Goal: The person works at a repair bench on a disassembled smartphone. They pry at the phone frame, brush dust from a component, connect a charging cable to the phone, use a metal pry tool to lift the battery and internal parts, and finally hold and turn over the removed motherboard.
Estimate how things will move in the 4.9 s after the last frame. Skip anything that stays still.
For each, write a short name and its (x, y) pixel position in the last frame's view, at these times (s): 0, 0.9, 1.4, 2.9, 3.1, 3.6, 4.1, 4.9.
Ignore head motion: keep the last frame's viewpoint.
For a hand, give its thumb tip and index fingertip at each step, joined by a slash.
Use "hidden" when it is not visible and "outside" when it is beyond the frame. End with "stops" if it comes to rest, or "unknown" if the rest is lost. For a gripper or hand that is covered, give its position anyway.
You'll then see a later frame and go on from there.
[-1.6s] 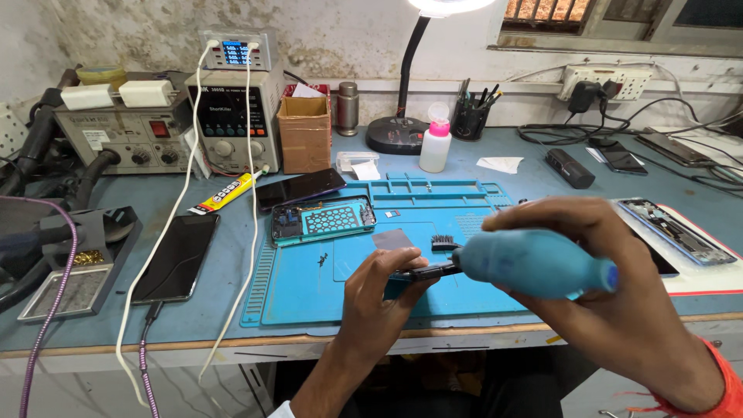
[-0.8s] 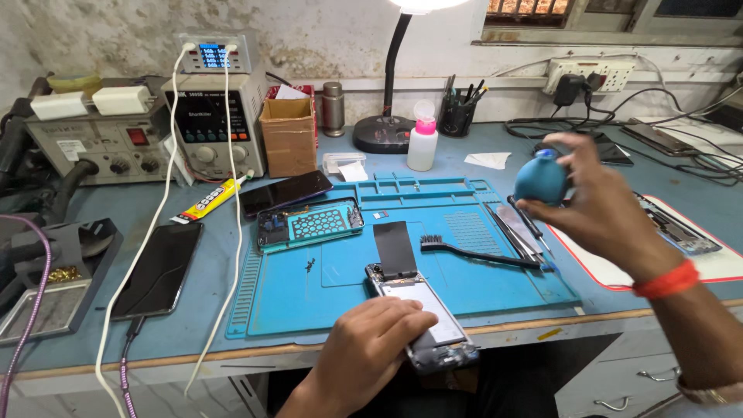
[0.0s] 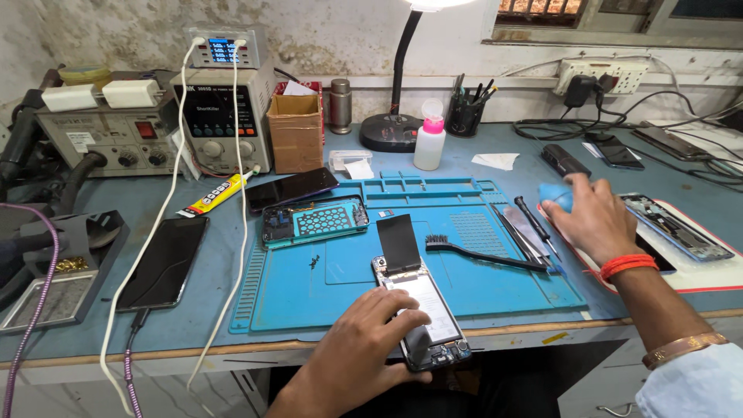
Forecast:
blue rubber air blower: (560, 197) (558, 214) stops
opened smartphone with black flap: (420, 310) (408, 298) (410, 297) (405, 294) (405, 294) (405, 294) (410, 296) (411, 298)
white charging cable: (245, 226) (245, 226) (245, 226) (232, 250) (260, 248) stops
left hand: (425, 380)/(420, 325) (380, 349)/(390, 323) (369, 363)/(381, 326) (187, 388)/(179, 363) (242, 388)/(228, 361) (368, 347)/(374, 306) (398, 308)/(401, 287) (419, 324)/(400, 275)
right hand: (542, 205)/(567, 181) (444, 278)/(419, 264) (439, 268)/(415, 262) outside outside (427, 280)/(421, 269) (426, 268)/(420, 262) (431, 271)/(415, 261)

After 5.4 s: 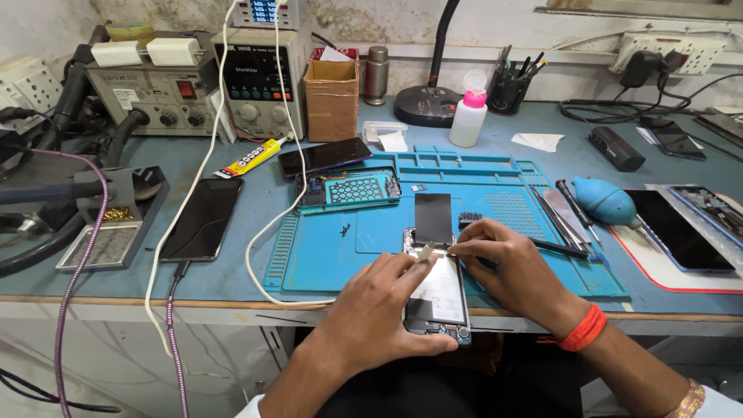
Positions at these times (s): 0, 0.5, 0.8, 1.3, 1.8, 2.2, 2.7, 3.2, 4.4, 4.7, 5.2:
black cleaning brush: (535, 242) (513, 227) (510, 234) (508, 237) (502, 238) (531, 233) (523, 230) stops
left hand: (451, 350)/(432, 256) (444, 360)/(430, 255) (441, 353)/(429, 254) (445, 349)/(432, 255) (444, 347)/(433, 255) (444, 348)/(431, 257) (443, 350)/(431, 257) (444, 350)/(433, 260) (446, 348)/(425, 245) stops
right hand: (465, 263)/(453, 251) (498, 230)/(503, 224) (494, 236)/(498, 233) (481, 238)/(490, 235) (478, 236)/(486, 236) (512, 232)/(515, 228) (482, 246)/(477, 235) (460, 245)/(451, 222) (473, 257)/(457, 242) (472, 255)/(454, 238) (467, 251)/(450, 240)

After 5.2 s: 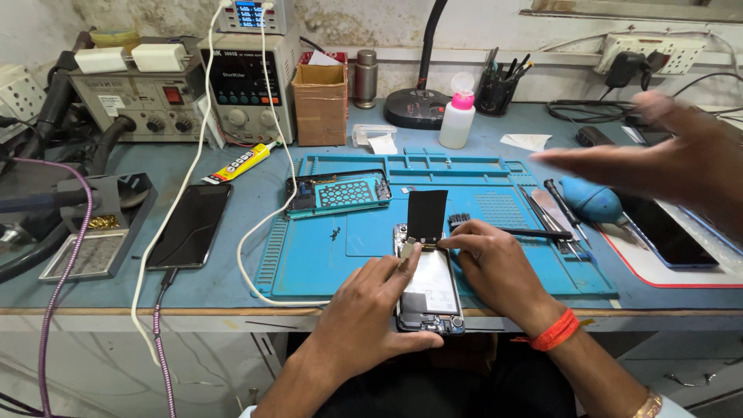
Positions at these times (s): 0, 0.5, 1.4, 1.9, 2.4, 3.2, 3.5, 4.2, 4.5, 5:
white charging cable: (281, 210) (279, 209) (280, 209) (280, 208) (280, 208) (279, 208) (299, 218) (310, 230) stops
left hand: (438, 348)/(415, 243) (437, 345)/(414, 240) (438, 343)/(415, 241) (439, 341)/(415, 240) (439, 343)/(417, 239) (439, 339)/(417, 242) (450, 355)/(451, 348) (407, 345)/(400, 312) (408, 335)/(414, 302) (409, 330)/(413, 302)
right hand: (459, 252)/(441, 241) (455, 248)/(442, 248) (457, 249)/(444, 246) (454, 249)/(441, 240) (459, 250)/(445, 242) (469, 251)/(450, 232) (511, 306)/(496, 298) (440, 349)/(419, 364) (438, 345)/(419, 359) (442, 338)/(426, 358)

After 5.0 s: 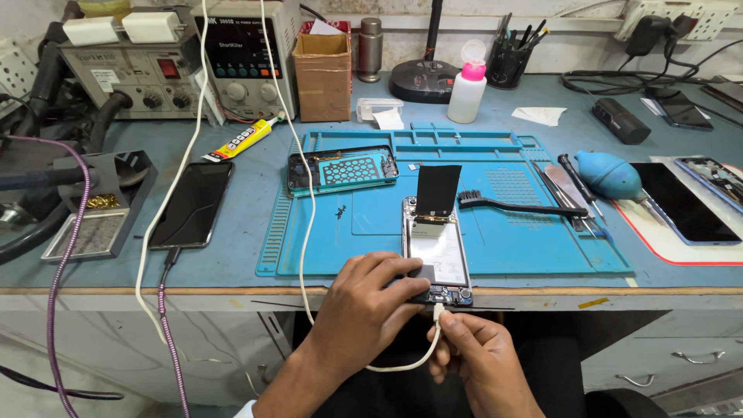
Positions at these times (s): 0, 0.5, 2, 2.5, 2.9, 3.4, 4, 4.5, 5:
white charging cable: (313, 209) (312, 206) (311, 186) stops
left hand: (416, 311)/(420, 282) (412, 310)/(420, 284) (422, 287)/(423, 268) (419, 283)/(422, 265) (419, 278)/(422, 264) (422, 282)/(422, 264) (428, 291)/(422, 265) (429, 295)/(421, 264) (430, 302)/(420, 267)
right hand: (449, 317)/(432, 337) (451, 317)/(433, 328) (482, 270)/(466, 256) (475, 266)/(461, 254) (475, 264)/(462, 252) (474, 265)/(462, 252) (478, 266)/(460, 252) (479, 273)/(467, 256) (471, 284)/(473, 261)

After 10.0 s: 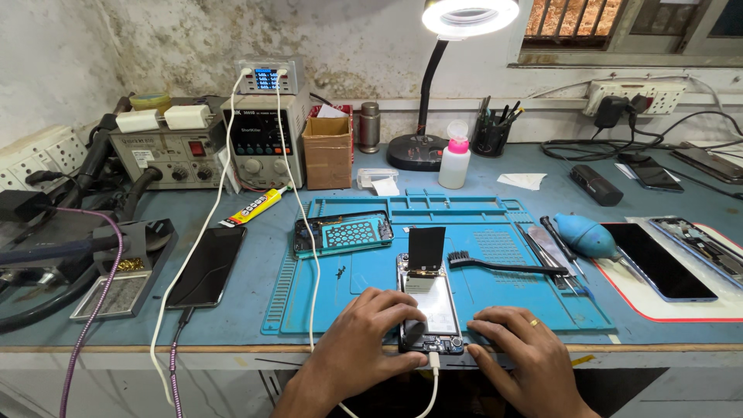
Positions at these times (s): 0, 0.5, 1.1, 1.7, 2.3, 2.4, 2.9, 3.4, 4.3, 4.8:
left hand: (422, 368)/(419, 322) (423, 366)/(421, 328) (422, 364)/(420, 317) (427, 364)/(416, 318) (429, 365)/(425, 307) (429, 364)/(426, 310) (429, 365)/(426, 307) (430, 363)/(427, 307) (433, 362)/(434, 313) (433, 362)/(434, 313)

